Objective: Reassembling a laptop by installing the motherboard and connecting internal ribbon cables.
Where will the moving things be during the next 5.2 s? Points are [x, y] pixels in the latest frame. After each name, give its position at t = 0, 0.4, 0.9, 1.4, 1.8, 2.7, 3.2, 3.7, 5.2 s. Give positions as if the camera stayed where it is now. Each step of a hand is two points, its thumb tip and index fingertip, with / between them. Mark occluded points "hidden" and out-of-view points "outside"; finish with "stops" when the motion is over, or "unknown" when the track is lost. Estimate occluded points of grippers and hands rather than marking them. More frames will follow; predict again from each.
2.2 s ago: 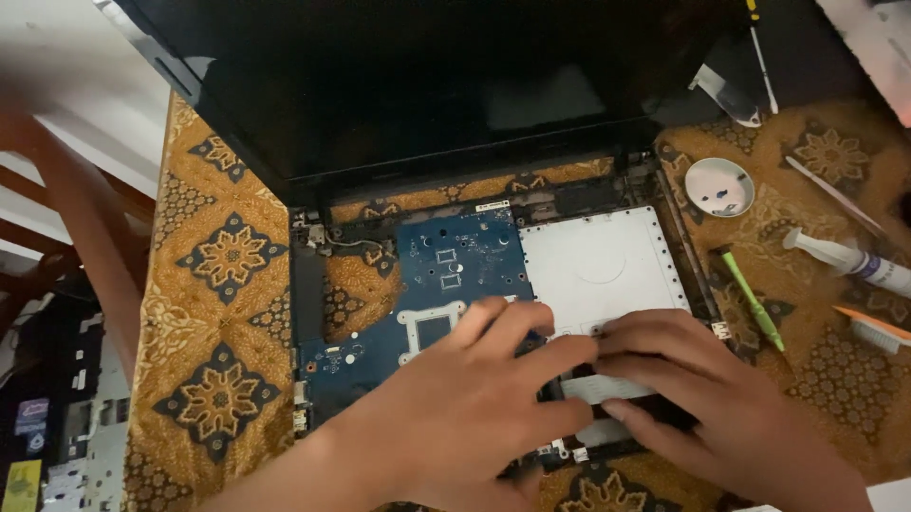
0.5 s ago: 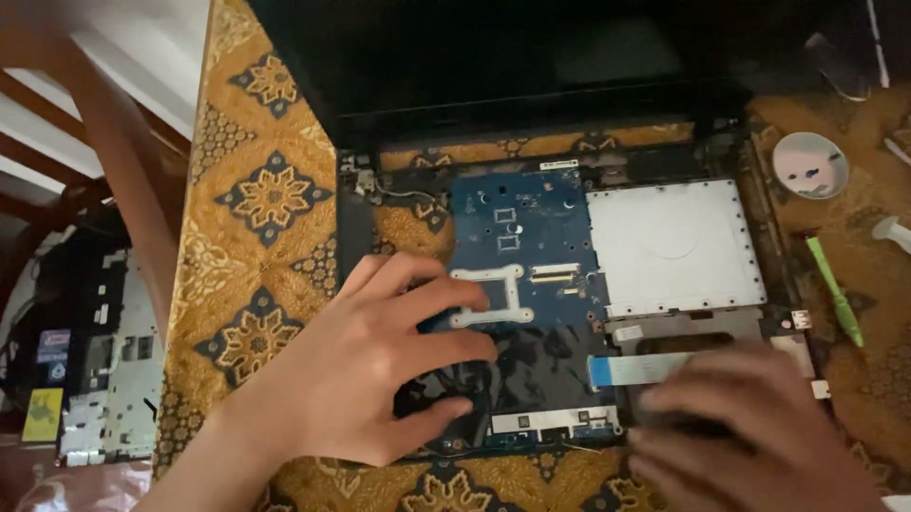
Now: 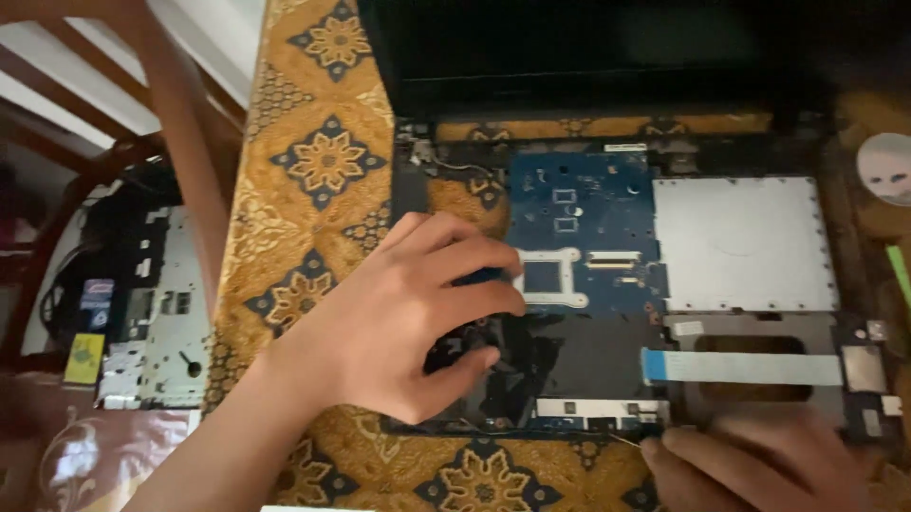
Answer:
thin wire with small connector: [623, 439] [627, 436] [619, 434] [631, 433] [646, 437] [642, 444] [640, 446] [642, 442] hidden
left hand: [497, 353]/[518, 316] [475, 340]/[501, 325] [491, 363]/[520, 335] [586, 467]/[608, 429] [604, 485]/[632, 432] [627, 474]/[629, 436] outside/[628, 437] [651, 484]/[632, 441] [651, 488]/[625, 451]
right hand: outside/[634, 452] [669, 503]/[641, 443] outside/[621, 441] [654, 479]/[645, 424] [660, 460]/[646, 427] [657, 462]/[641, 442] [658, 508]/[652, 448] [651, 503]/[650, 451] [667, 484]/[642, 432]

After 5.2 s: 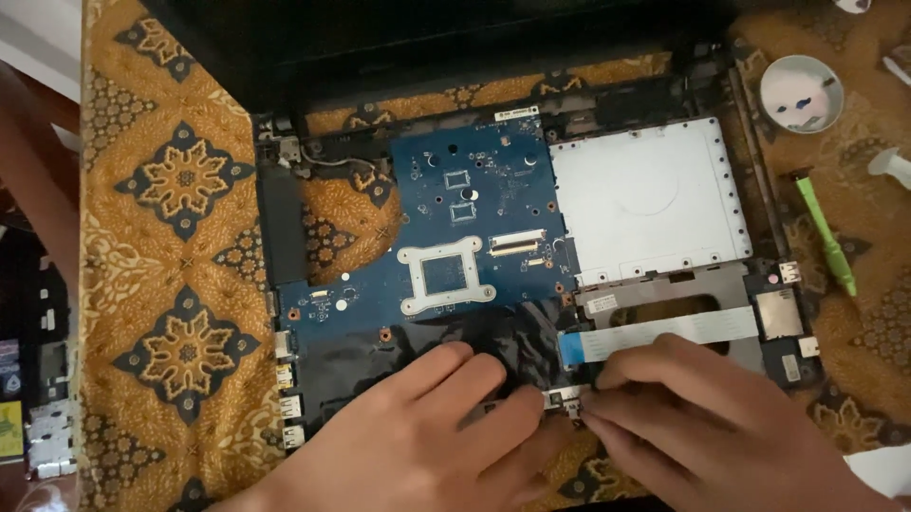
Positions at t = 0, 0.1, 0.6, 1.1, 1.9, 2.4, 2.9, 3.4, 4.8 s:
left hand: [566, 487]/[545, 445] [565, 485]/[542, 444] [553, 487]/[550, 452] [560, 484]/[533, 454] [566, 504]/[557, 434] [583, 504]/[566, 439] [566, 483]/[558, 443] [563, 481]/[577, 427] [578, 449]/[568, 419]
right hand: [606, 457]/[575, 409] [606, 449]/[577, 409] [607, 452]/[573, 397] [603, 477]/[564, 405] [614, 433]/[583, 402] [611, 449]/[588, 416] [578, 468]/[578, 431] [573, 456]/[573, 431] [598, 431]/[618, 449]

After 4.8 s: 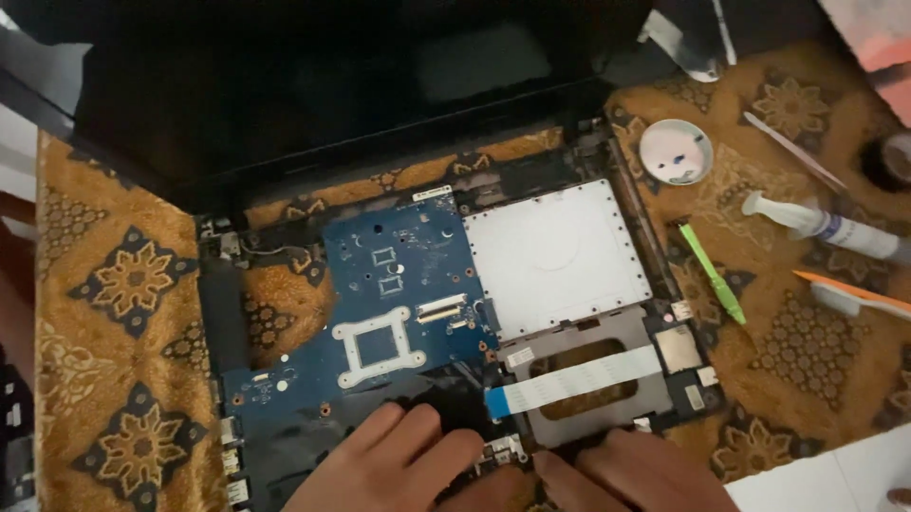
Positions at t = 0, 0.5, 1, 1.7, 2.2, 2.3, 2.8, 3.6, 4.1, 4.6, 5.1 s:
white ribbon cable with blue tip: [572, 380] [572, 380] [572, 380] [536, 400] [527, 416] [529, 418] [542, 406] [534, 400] [533, 400] [543, 401] [556, 398]
left hand: [509, 506]/[504, 476] [486, 505]/[509, 447] [465, 461]/[478, 407] [460, 465]/[479, 413] [463, 460]/[480, 394] [463, 459]/[485, 398] [462, 458]/[485, 414] [458, 462]/[483, 411] [462, 456]/[493, 410] [478, 441]/[494, 421] [491, 409]/[516, 393]
right hand: [542, 480]/[563, 496] [806, 351]/[784, 329] [775, 356]/[757, 327] [546, 422]/[518, 405] [536, 435]/[527, 415] [542, 437]/[532, 417] [559, 415]/[534, 398] [558, 415]/[537, 394] [555, 414]/[529, 395] [552, 418]/[525, 394] [549, 417]/[520, 394]

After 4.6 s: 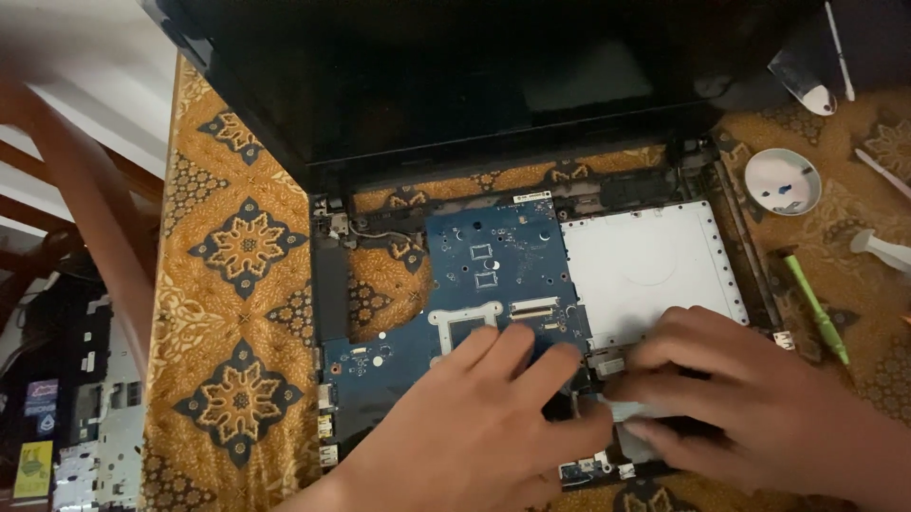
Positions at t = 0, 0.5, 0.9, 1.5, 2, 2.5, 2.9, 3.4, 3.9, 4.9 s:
white ribbon cable with blue tip: [632, 410] [646, 408] [644, 406] [678, 419] [672, 417] [651, 407] [643, 410] [637, 411] [639, 410] [631, 410]
left hand: [563, 439]/[586, 422] [577, 410]/[607, 397] [522, 396]/[548, 381] [560, 433]/[594, 420] [572, 434]/[606, 415] [554, 405]/[566, 404] [557, 413]/[566, 402] stops
right hand: [635, 429]/[606, 402] [633, 427]/[604, 400] [639, 424]/[604, 394] [661, 441]/[632, 405] [651, 434]/[619, 409] [639, 424]/[607, 393] [634, 425]/[603, 398] [633, 426]/[606, 403] [640, 430]/[604, 401] [634, 428]/[595, 390]

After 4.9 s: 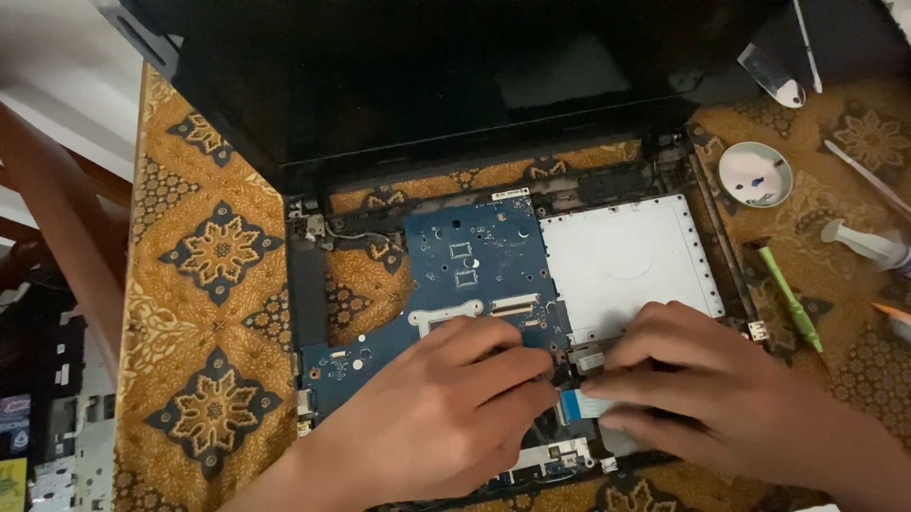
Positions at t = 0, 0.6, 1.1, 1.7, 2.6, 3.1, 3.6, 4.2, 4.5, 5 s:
white ribbon cable with blue tip: [615, 404] [638, 397] [643, 397] [649, 388] [636, 393] [648, 392] stops
green precision screwdriver: [789, 297] [789, 297] [789, 297] [789, 297] [789, 297] [789, 297] [789, 297] [789, 297] [777, 278] [908, 158]
left hand: [540, 415]/[553, 399] [544, 430]/[580, 415] [558, 441]/[589, 422] [543, 433]/[584, 419] [528, 436]/[554, 413] [530, 434]/[558, 408] [414, 288]/[425, 258] [425, 312]/[433, 271] [451, 338]/[462, 285] [461, 331]/[462, 286]
right hand: [617, 422]/[577, 386] [616, 427]/[591, 394] [619, 431]/[598, 398] [619, 420]/[591, 394] [619, 453]/[572, 413] [671, 401]/[642, 357] [656, 389]/[629, 344] [762, 311]/[763, 276] [779, 325]/[782, 291] [888, 183]/[906, 207]

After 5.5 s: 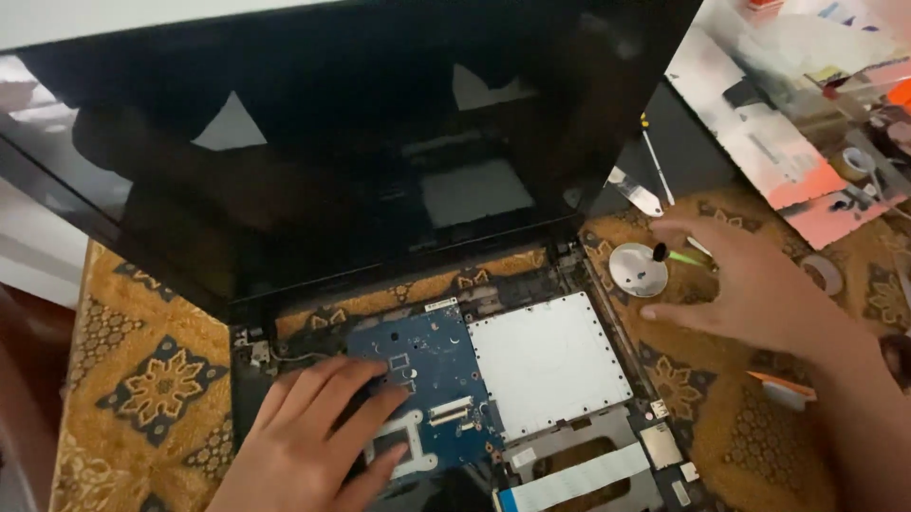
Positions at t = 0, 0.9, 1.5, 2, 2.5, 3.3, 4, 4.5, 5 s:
green precision screwdriver: [688, 259] [603, 351] [669, 290] [642, 313] [604, 325] [604, 319] [592, 345] [598, 345] [600, 381]
small round screw dish: [638, 269] [554, 360] [537, 362] stops
left hand: [403, 446]/[407, 392] [405, 445]/[406, 392] [403, 445]/[404, 398] [405, 439]/[403, 395] [404, 442]/[405, 396] [403, 445]/[406, 395] [283, 366]/[276, 352] [298, 369]/[297, 351] [396, 471]/[406, 456]
right hand: [644, 319]/[647, 232] [583, 405]/[553, 321] [668, 295]/[657, 268] [605, 337]/[605, 328] [576, 368]/[585, 344] [581, 355]/[581, 320] [577, 382]/[586, 324] [579, 374]/[561, 343] [588, 393]/[590, 337]

